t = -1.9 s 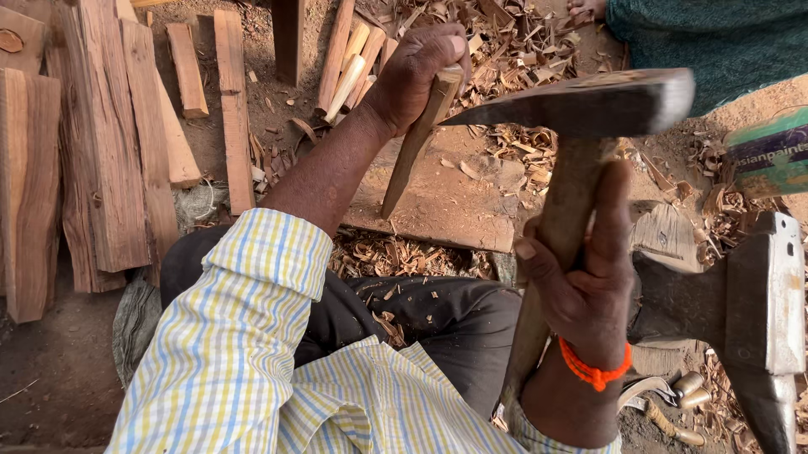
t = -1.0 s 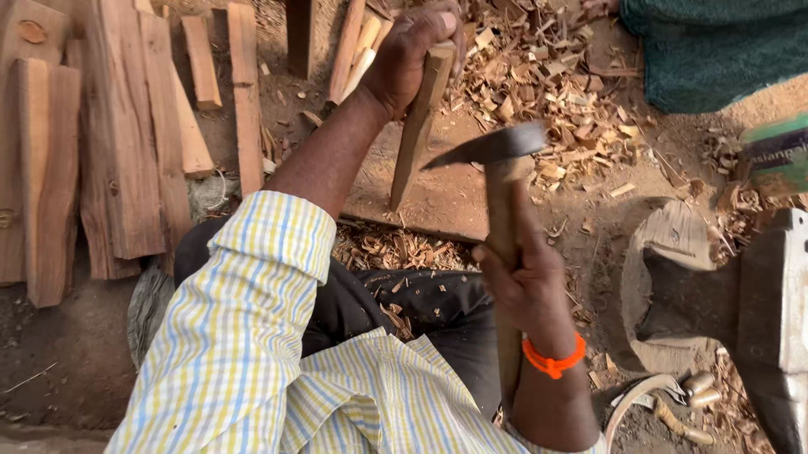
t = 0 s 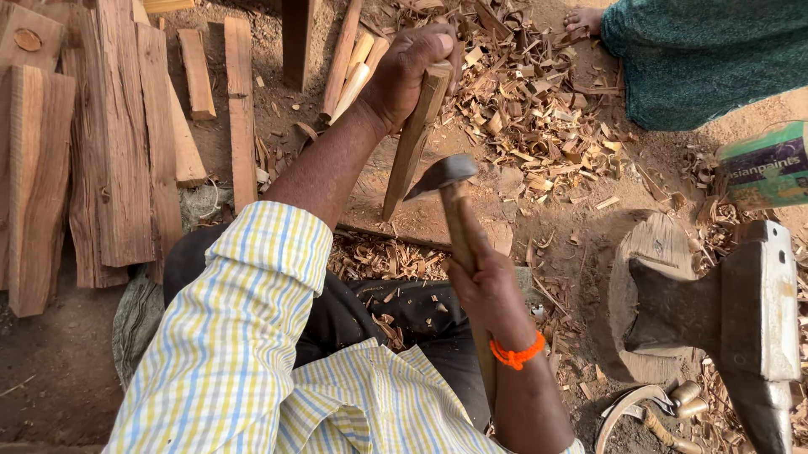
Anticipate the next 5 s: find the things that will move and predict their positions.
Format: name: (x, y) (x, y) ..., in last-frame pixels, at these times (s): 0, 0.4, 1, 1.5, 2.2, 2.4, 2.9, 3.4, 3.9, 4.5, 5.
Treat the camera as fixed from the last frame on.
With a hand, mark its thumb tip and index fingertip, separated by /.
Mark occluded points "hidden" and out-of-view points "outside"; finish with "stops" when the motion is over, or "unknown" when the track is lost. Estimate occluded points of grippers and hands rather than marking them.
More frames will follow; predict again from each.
wooden stick with tapered ends: (415, 134) (415, 123) (436, 129) (454, 140) (433, 150) (393, 183) (369, 266) (396, 229) (374, 125) (385, 102) (392, 102)
adze with steel head and wooden handle: (460, 236) (450, 225) (479, 249) (472, 245) (477, 246) (481, 245) (483, 249) (473, 236) (469, 256) (471, 249) (501, 202)
left hand: (446, 33)/(452, 63) (437, 28)/(444, 59) (454, 44)/(453, 44) (501, 88)/(472, 60) (470, 101)/(430, 82) (403, 149)/(361, 144) (335, 290)/(341, 272) (347, 333)/(366, 251) (394, 182)/(402, 141) (397, 105)/(406, 86) (376, 88)/(408, 121)
right hand: (448, 255)/(471, 189) (443, 262)/(454, 199) (462, 267)/(490, 214) (456, 264)/(485, 209) (458, 265)/(489, 211) (463, 266)/(495, 210) (463, 263)/(495, 206) (456, 252)/(489, 201) (454, 274)/(483, 224) (454, 273)/(484, 217) (471, 242)/(520, 170)

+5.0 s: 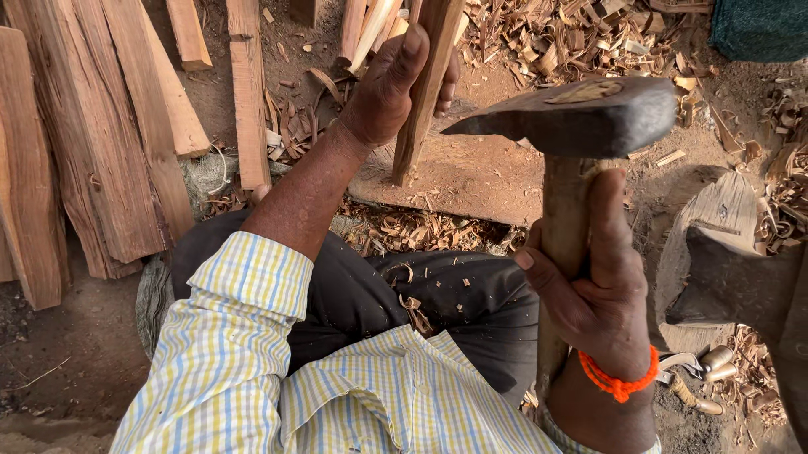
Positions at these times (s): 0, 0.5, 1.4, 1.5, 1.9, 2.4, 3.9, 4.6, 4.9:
adze with steel head and wooden handle: (567, 212) (591, 217) (623, 220) (611, 215) (553, 209) (538, 208) (524, 203) (640, 208) (489, 215)
left hand: (409, 50)/(449, 84) (426, 60)/(456, 88) (419, 54)/(450, 84) (415, 50)/(445, 79) (410, 48)/(447, 74) (407, 42)/(445, 70) (402, 48)/(438, 81) (403, 49)/(440, 78) (399, 39)/(442, 68)
right hand: (521, 254)/(600, 176) (533, 254)/(629, 176) (553, 256)/(669, 176) (544, 254)/(663, 176) (520, 250)/(582, 175) (514, 248)/(565, 175) (504, 245)/(541, 164) (561, 240)/(681, 160) (474, 247)/(486, 171)

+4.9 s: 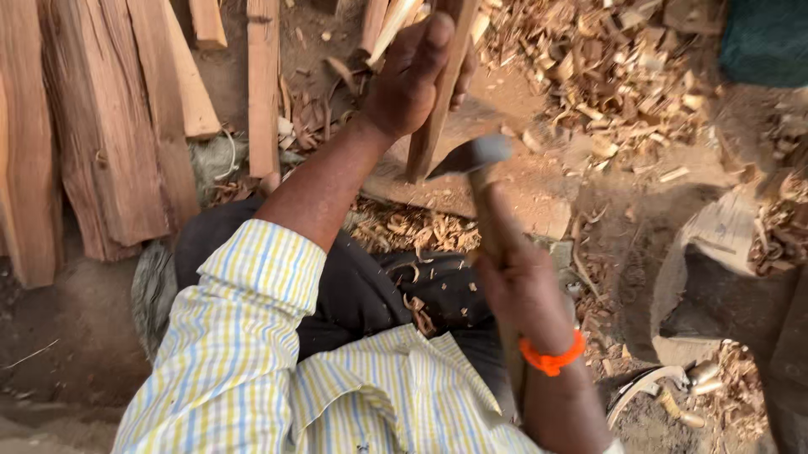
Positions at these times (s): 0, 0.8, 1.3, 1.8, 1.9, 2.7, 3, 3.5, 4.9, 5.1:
wooden stick with tapered ends: (451, 61) (440, 60) (432, 62) (435, 67) (419, 68) (424, 67) (418, 65) (427, 67) (440, 64) (421, 61)
adze with steel head and wooden handle: (492, 221) (576, 212) (493, 223) (475, 221) (472, 223) (518, 226) (517, 220) (519, 212) (507, 225) (490, 227)
left hand: (419, 41)/(454, 72) (426, 56)/(449, 82) (413, 19)/(448, 55) (416, 31)/(447, 58) (413, 24)/(450, 37) (408, 31)/(439, 45) (396, 21)/(447, 48) (401, 28)/(445, 70) (418, 35)/(455, 73) (416, 14)/(459, 45)
right hand: (475, 252)/(492, 178) (533, 246)/(616, 175) (486, 246)/(507, 181) (462, 249)/(482, 176) (467, 260)/(487, 198) (494, 255)/(532, 186) (504, 259)/(540, 190) (498, 239)/(537, 162) (493, 248)/(525, 175) (476, 257)/(491, 185)

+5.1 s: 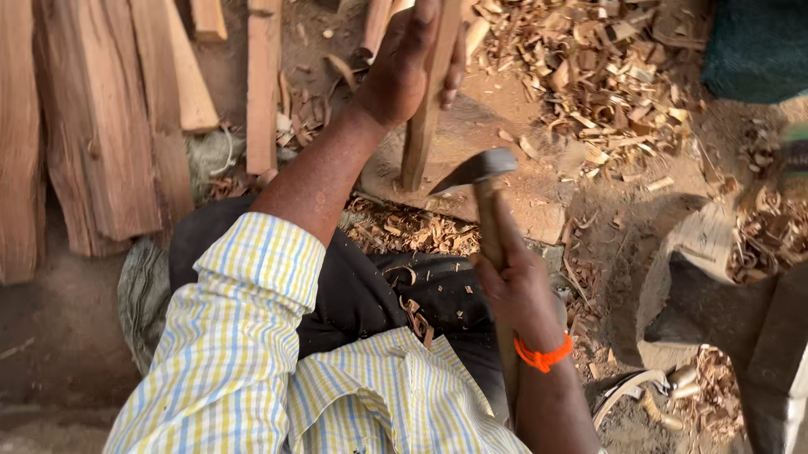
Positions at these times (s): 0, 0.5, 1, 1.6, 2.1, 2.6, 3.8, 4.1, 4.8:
adze with steel head and wooden handle: (491, 230) (484, 225) (462, 229) (488, 222) (501, 205) (490, 202) (482, 226) (478, 219) (597, 229)
left hand: (437, 13)/(474, 48) (430, 19)/(461, 62) outside/(459, 36) outside/(458, 39) (433, 14)/(468, 48) (433, 16)/(469, 50) (439, 7)/(474, 26) (432, 5)/(459, 44) (450, 27)/(467, 56)
right hand: (476, 258)/(495, 188) (465, 248)/(495, 178) (454, 252)/(469, 185) (476, 249)/(500, 180) (484, 231)/(510, 155) (470, 232)/(496, 155) (482, 254)/(505, 187) (475, 250)/(495, 182) (548, 255)/(640, 180)

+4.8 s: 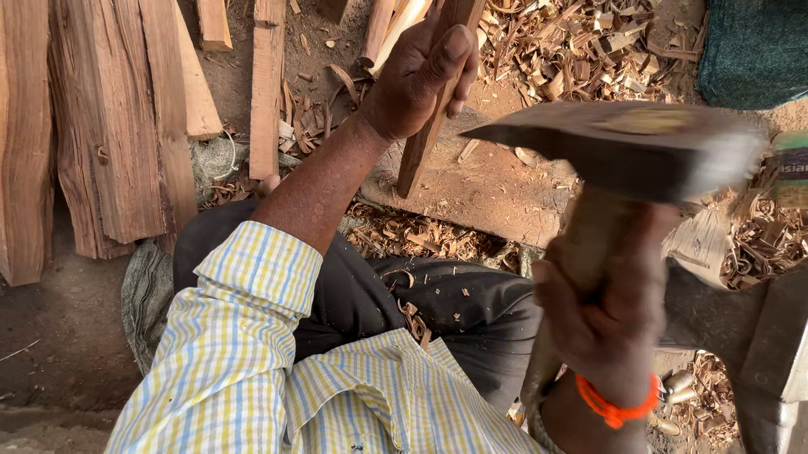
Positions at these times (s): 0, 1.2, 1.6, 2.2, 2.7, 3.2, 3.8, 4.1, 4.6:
wooden stick with tapered ends: (447, 76) (460, 54) (458, 62) (458, 69) (449, 70) (448, 72) (444, 75) (436, 74) (438, 75)
adze with steel head and wooden handle: (593, 240) (488, 216) (596, 229) (501, 220) (508, 226) (533, 231) (465, 230) (480, 233) (494, 218)
left hand: (452, 43)/(468, 70) (457, 47)/(479, 73) (452, 42)/(477, 61) (459, 43)/(486, 52) (457, 41)/(485, 49) (451, 41)/(484, 21) (452, 22)/(473, 48) (466, 39)/(474, 41) (454, 32)/(462, 58)
right hand: (546, 264)/(635, 192) (480, 247)/(492, 168) (543, 256)/(629, 189) (485, 241)/(520, 164) (481, 254)/(507, 181) (505, 250)/(540, 181) (461, 250)/(471, 184) (471, 253)/(490, 189) (474, 241)/(504, 171)

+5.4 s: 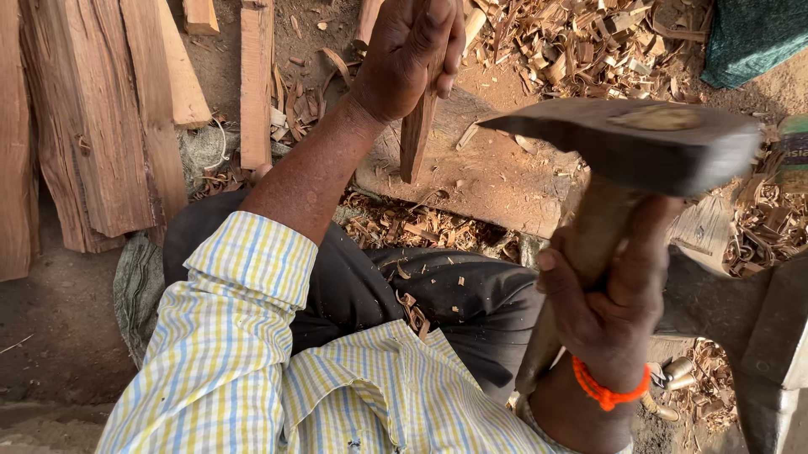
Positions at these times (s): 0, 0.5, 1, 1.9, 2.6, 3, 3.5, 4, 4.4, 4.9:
wooden stick with tapered ends: (432, 66) (433, 65) (427, 67) (440, 42) (435, 33) (440, 31) (440, 38) (444, 43) (442, 43) (442, 36)
adze with steel head and wooden handle: (598, 233) (596, 238) (545, 234) (479, 233) stops
left hand: (436, 17)/(459, 34) (439, 15)/(453, 44) (431, 13)/(453, 33) (461, 3)/outside outside outside outside outside outside outside
right hand: (550, 256)/(640, 196) (535, 252)/(614, 192) (514, 254)/(572, 198) (465, 252)/(497, 191) (457, 249)/(492, 187) stops

